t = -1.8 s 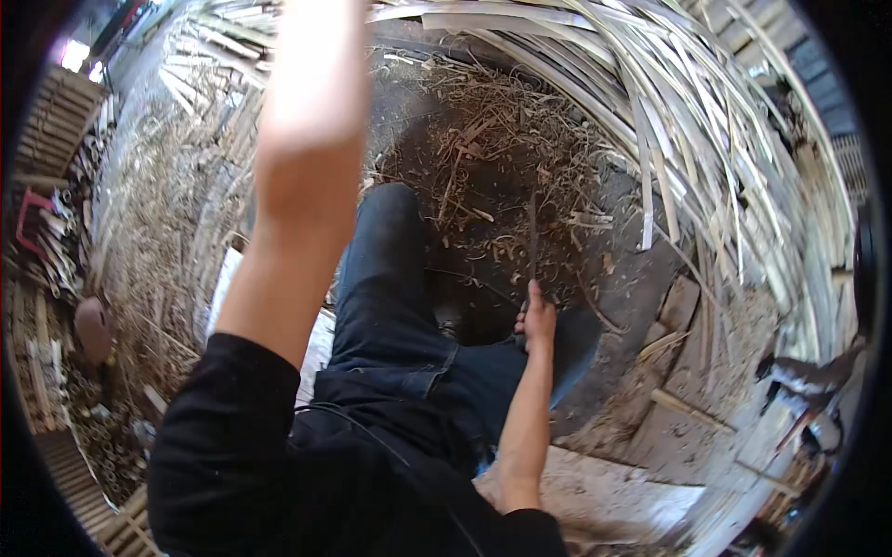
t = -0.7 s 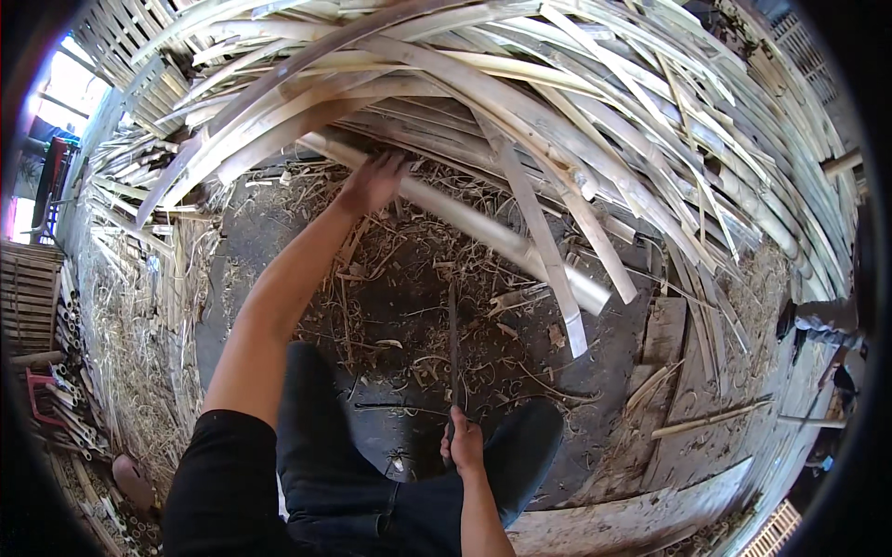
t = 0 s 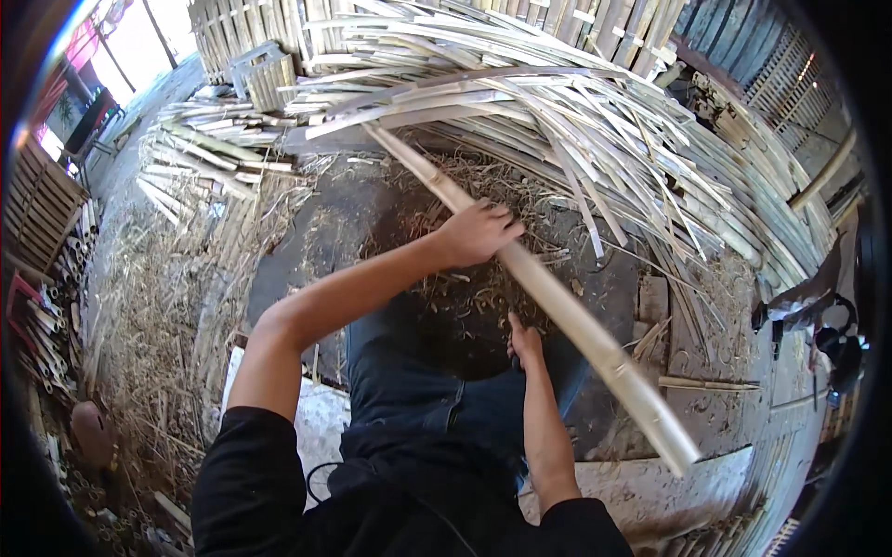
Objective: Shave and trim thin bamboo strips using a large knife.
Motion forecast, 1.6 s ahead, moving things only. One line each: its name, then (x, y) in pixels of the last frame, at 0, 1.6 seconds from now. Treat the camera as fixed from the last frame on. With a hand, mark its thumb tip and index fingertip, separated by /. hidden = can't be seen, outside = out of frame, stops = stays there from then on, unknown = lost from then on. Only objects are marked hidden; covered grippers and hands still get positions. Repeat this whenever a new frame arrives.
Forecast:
large knife: (511, 304) (586, 223)
wide pale bamboo strip: (523, 267) (385, 132)
left hand: (500, 240)/(516, 230) outside
right hand: (514, 312)/(513, 338) (597, 282)/(590, 312)

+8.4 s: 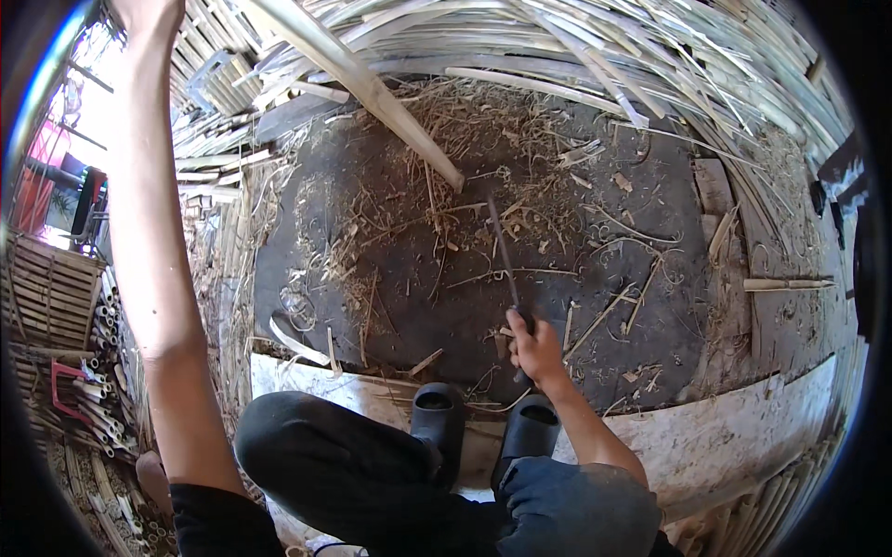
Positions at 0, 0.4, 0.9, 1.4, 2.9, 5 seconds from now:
large knife: (507, 272) (535, 321) (569, 276) (551, 263) (492, 217) (517, 229)
wide pale bamboo strip: (341, 67) (252, 139) (265, 112) (295, 123) (290, 133) (319, 247)
right hand: (511, 314)/(507, 330) (537, 368)/(543, 371) (572, 325)/(574, 316) (562, 312)/(566, 299) (502, 265)/(509, 232) (518, 310)/(522, 275)

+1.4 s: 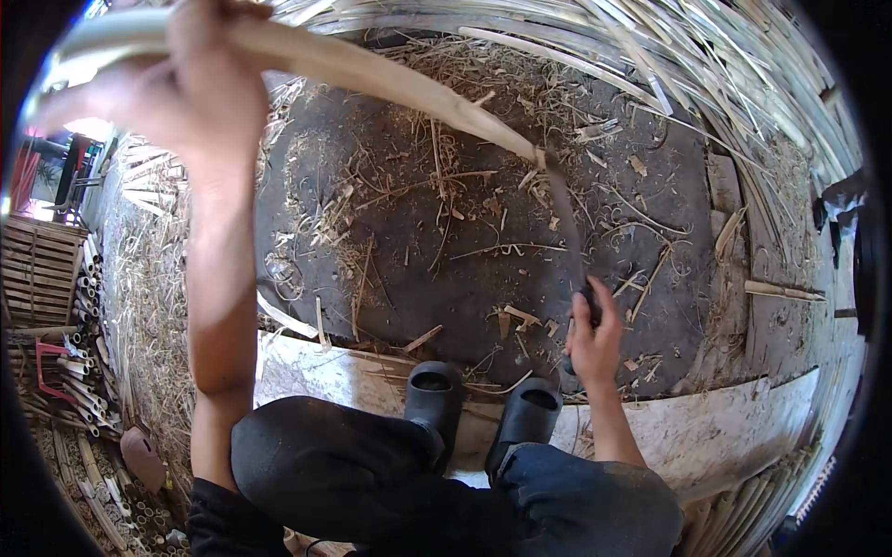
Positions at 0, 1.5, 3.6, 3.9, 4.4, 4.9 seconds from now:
large knife: (571, 244) (526, 190) (541, 204) (408, 231) (541, 226) (582, 211)
wide pale bamboo strip: (300, 53) (292, 64) (313, 212) (308, 216) (327, 240) (320, 213)
left hand: (206, 5)/outside (220, 15)/(120, 30) (222, 207)/(167, 216) (212, 222)/(150, 226) (211, 260)/(126, 290) (216, 215)/(184, 207)
right hand: (580, 298)/(583, 283) (535, 246)/(543, 209) (534, 292)/(543, 255) (490, 337)/(492, 288) (550, 295)/(559, 256) (580, 257)/(584, 232)

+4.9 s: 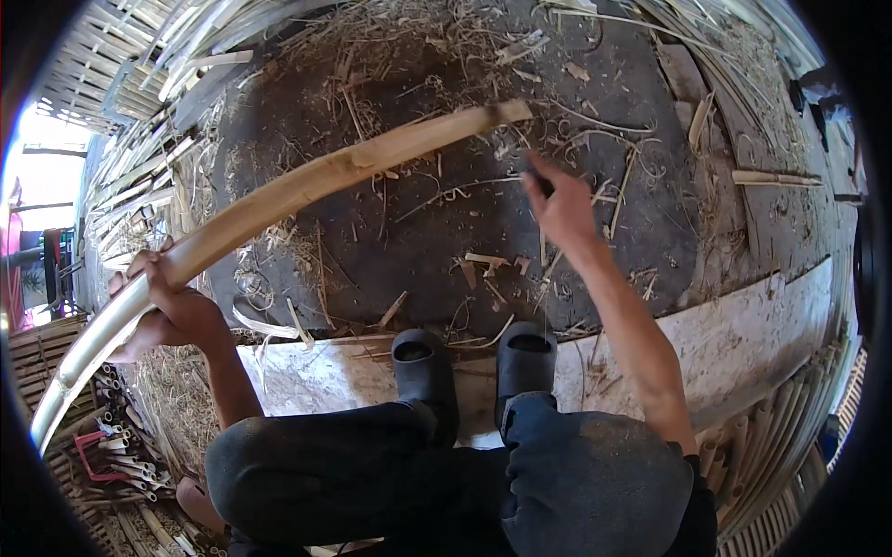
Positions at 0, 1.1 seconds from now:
large knife: (513, 132) (570, 157)
right hand: (524, 183)/(523, 155) (594, 208)/(597, 185)

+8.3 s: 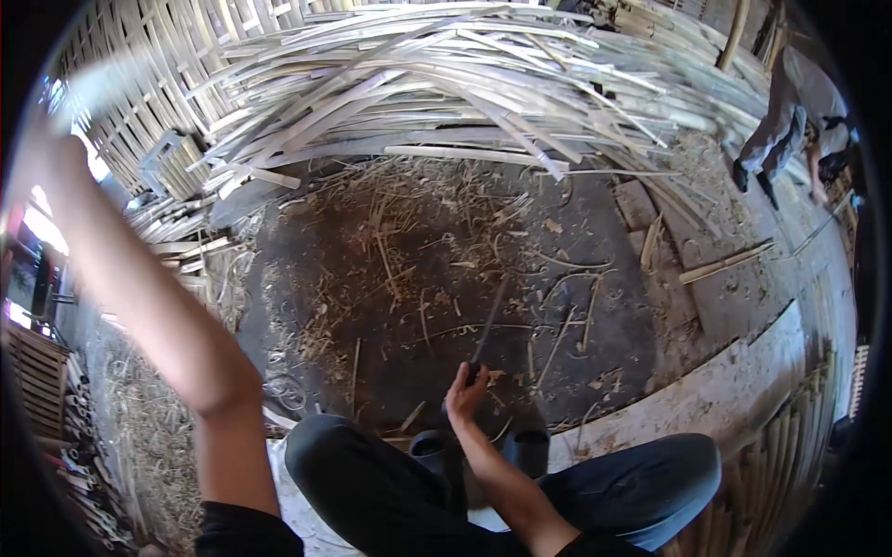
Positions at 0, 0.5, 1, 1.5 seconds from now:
large knife: (488, 327) (496, 324) (501, 297) (566, 278)
left hand: (119, 33)/(101, 49) (469, 140)/(441, 125) (394, 220)/(387, 197) (404, 230)/(402, 209)
right hand: (464, 363)/(474, 362) (471, 366)/(485, 363) (476, 338)/(497, 326) (593, 324)/(586, 302)

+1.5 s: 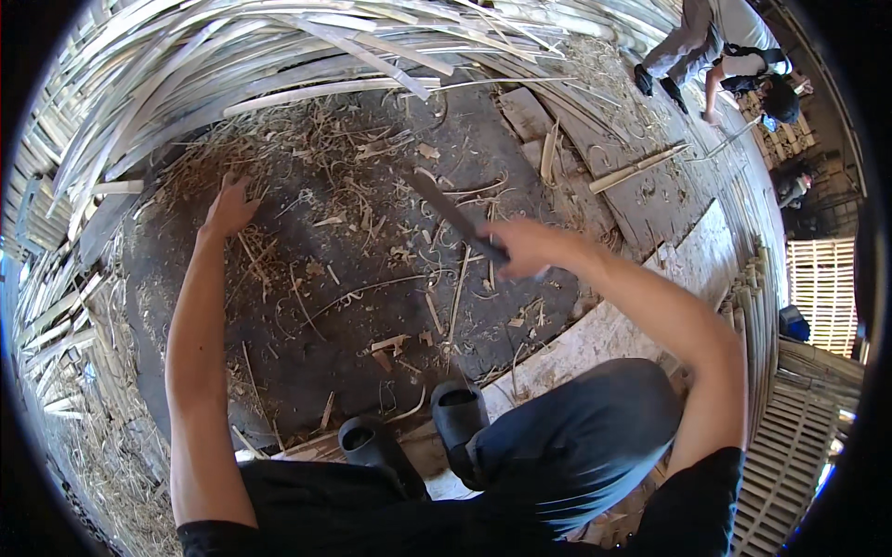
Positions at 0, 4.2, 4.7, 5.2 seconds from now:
large knife: (449, 213) (317, 228) (314, 219) (399, 160)
right hand: (495, 262)/(480, 236) (345, 302)/(360, 305) (353, 312)/(367, 313) (434, 279)/(413, 290)

